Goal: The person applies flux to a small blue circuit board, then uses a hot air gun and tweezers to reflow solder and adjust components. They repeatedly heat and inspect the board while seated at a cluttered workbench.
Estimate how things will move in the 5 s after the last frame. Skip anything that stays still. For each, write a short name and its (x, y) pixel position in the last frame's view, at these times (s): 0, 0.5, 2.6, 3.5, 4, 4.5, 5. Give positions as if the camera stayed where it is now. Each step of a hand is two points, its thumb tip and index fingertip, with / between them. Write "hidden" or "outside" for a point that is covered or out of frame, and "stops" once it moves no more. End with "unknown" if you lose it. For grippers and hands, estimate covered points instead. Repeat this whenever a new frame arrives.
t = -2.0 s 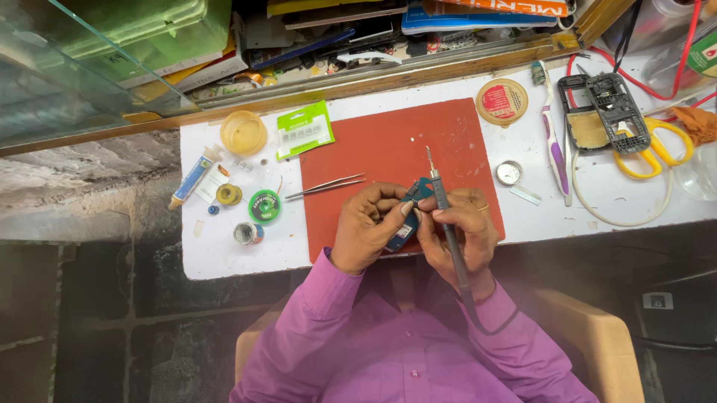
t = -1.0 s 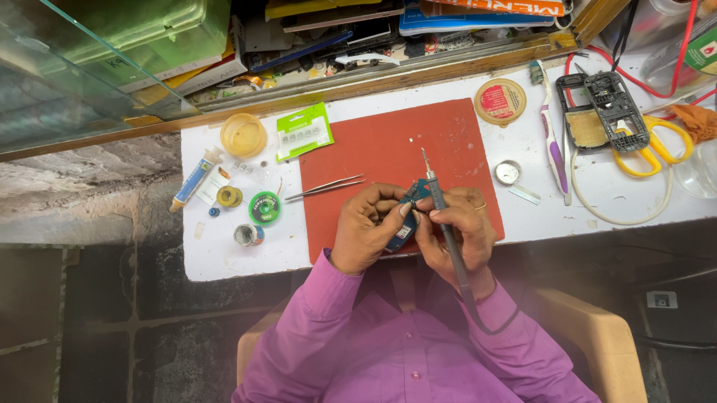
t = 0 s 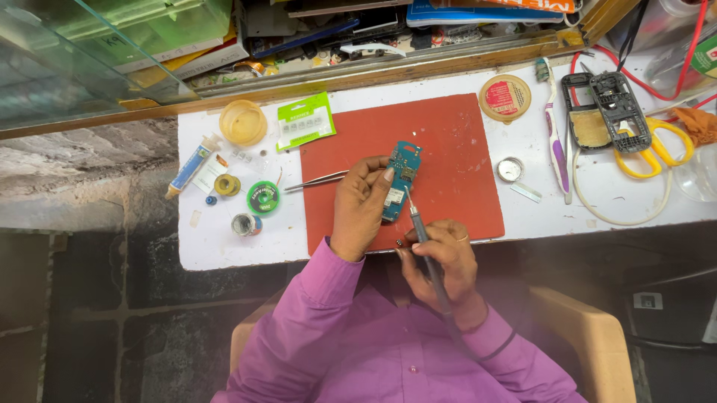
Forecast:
small blue circuit board: (400, 180) (403, 189) (392, 197) (398, 200) (407, 210) (397, 210) (387, 204)
grey soldering iron: (427, 251) (532, 225) outside hidden hidden hidden hidden
left hand: (392, 173)/(396, 164) (393, 183)/(397, 168) (377, 191)/(381, 173) (384, 197)/(389, 179) (405, 203)/(409, 184) (391, 202)/(400, 192) (376, 209)/(383, 185)
right hand: (401, 249)/(419, 244) (525, 231)/(532, 206) outside unknown

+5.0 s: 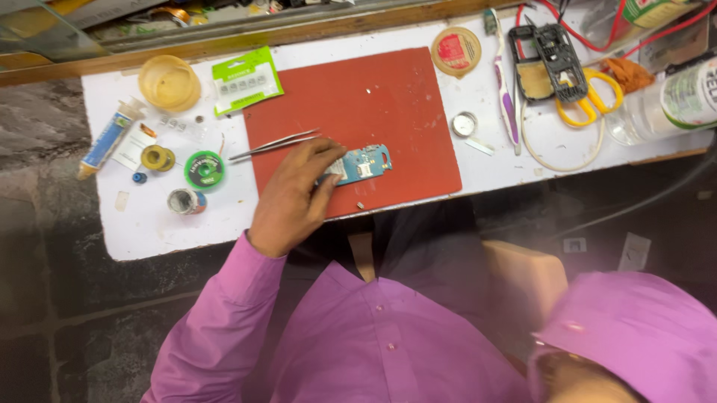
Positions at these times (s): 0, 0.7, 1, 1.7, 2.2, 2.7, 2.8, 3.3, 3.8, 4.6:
flux paste syringe: (109, 140) (109, 140) (109, 140) (106, 143) (78, 138) (422, 233) (433, 215) (428, 199) (447, 172) (430, 167)
left hand: (337, 175)/(343, 148) (332, 188)/(329, 163) (333, 189)/(330, 165) (120, 163)/(85, 147) (98, 177)/(74, 161) (384, 253)/(380, 222) (379, 244)/(375, 210) (381, 204)/(376, 175) (359, 191)/(342, 157) (358, 192)/(344, 152)
right hand: (490, 383)/(454, 357) (517, 238)/(516, 220) (521, 243)/(514, 228) (492, 263)/(488, 248) (485, 266)/(475, 244) (446, 232)/(436, 199) (465, 218)/(456, 190) (471, 193)/(454, 196) (486, 170)/(478, 170) (466, 161)/(463, 164)

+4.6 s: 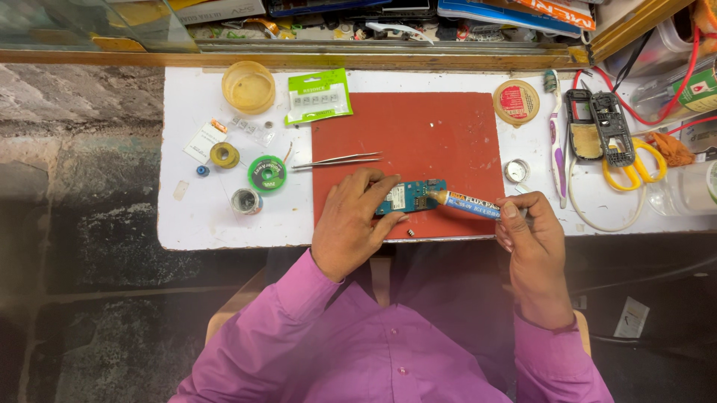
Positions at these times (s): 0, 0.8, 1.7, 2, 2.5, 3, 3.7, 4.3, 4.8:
flux paste syringe: (475, 206) (472, 203) (472, 206) (495, 192) (539, 158) stops
right hand: (508, 206)/(503, 208) (503, 206)/(499, 206) (494, 209)/(497, 208) (524, 200)/(524, 201) (531, 184)/(548, 168) (436, 214)/(425, 188) stops

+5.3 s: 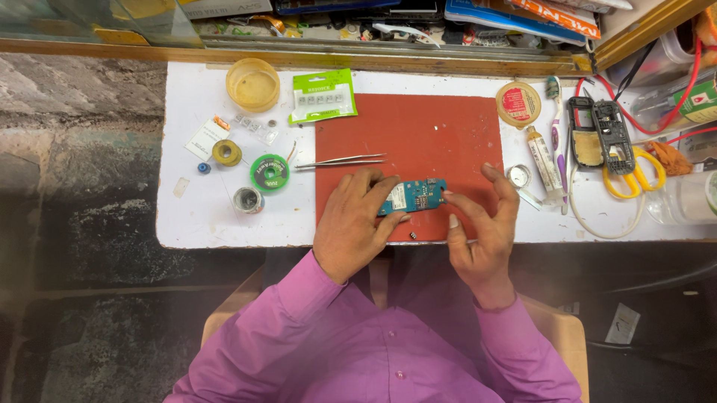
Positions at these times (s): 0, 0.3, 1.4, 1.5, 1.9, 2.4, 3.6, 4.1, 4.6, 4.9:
small blue circuit board: (409, 196) (409, 195) (437, 204) stops
flux paste syringe: (543, 163) (543, 163) (543, 163) (543, 163) (543, 163) (543, 163) (577, 197) (485, 232) (479, 229) (479, 229)
tiny black connector with metal pins: (412, 235) (412, 235) (442, 223) (440, 226) (445, 213) (440, 211) (419, 199) (423, 201) stops
left hand: (406, 218)/(397, 180) (403, 215)/(396, 180) (418, 223)/(412, 208) (429, 228)/(424, 217) (440, 218)/(442, 212) (432, 209)/(436, 208) (408, 195)/(413, 206) (413, 199)/(419, 205) stops
right hand: (454, 216)/(449, 195) (424, 251)/(426, 238) (444, 224)/(448, 212) (444, 225)/(451, 211) (451, 224)/(457, 206) (448, 228)/(484, 199) (599, 217)/(615, 211) (526, 245)/(525, 238) (521, 241)/(522, 236) (521, 241)/(522, 237)

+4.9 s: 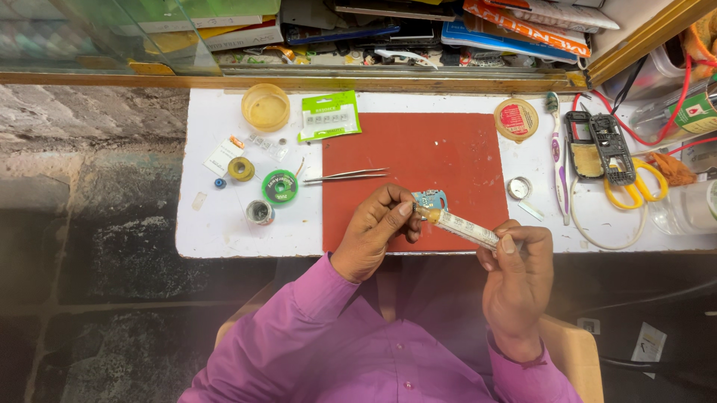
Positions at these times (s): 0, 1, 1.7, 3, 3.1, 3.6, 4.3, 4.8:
small blue circuit board: (422, 201) (422, 201) (422, 201) (422, 201) (422, 201) (422, 201) (420, 213) (410, 211)
flux paste syringe: (466, 229) (464, 232) (578, 166) (561, 166) stops
tiny black connector with metal pins: (414, 207) (415, 207) (416, 203) (455, 220) (453, 219) (446, 219) (448, 213) (442, 213)
left hand: (405, 204)/(411, 207) (404, 204)/(411, 207) (409, 203)/(414, 210) (428, 228)/(434, 223) (428, 228)/(432, 219) (438, 226)/(443, 212) (416, 226)/(415, 207) (411, 230)/(410, 189)
right hand: (508, 240)/(509, 236) (501, 249)/(507, 245) (578, 190)/(591, 186) (455, 229)/(463, 215) (455, 226)/(462, 212) (449, 222)/(453, 209) stops

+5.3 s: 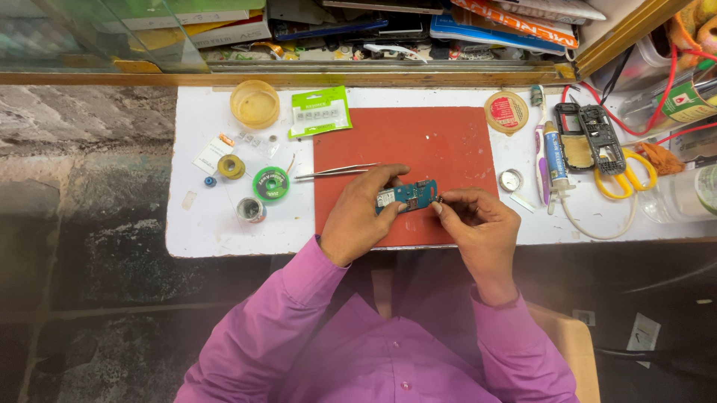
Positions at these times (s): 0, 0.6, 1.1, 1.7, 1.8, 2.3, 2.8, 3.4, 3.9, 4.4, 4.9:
small blue circuit board: (403, 197) (401, 194) (402, 193) (401, 193) (401, 192) (401, 191) (400, 192) (393, 195) (400, 190) (415, 211) (417, 229)
tiny black connector with metal pins: (438, 199) (433, 195) (449, 196) (486, 188) (487, 189) (477, 193) (429, 195) (413, 188) (412, 196) (426, 213) (425, 225)
left hand: (400, 209)/(404, 171) (398, 203)/(402, 174) (399, 201)/(401, 174) (399, 201)/(401, 176) (399, 201)/(400, 176) (398, 200)/(401, 175) (404, 214)/(406, 179) (402, 212)/(404, 176) (406, 209)/(403, 169) (415, 228)/(409, 187) (419, 246)/(407, 204)
right hand: (440, 206)/(445, 196) (431, 200)/(434, 186) (460, 201)/(457, 191) (497, 194)/(485, 188) (497, 196)/(486, 188) (485, 199)/(477, 185) (435, 202)/(434, 188) (421, 194)/(412, 179) (425, 204)/(421, 168) (442, 235)/(437, 197) (464, 219)/(455, 194)

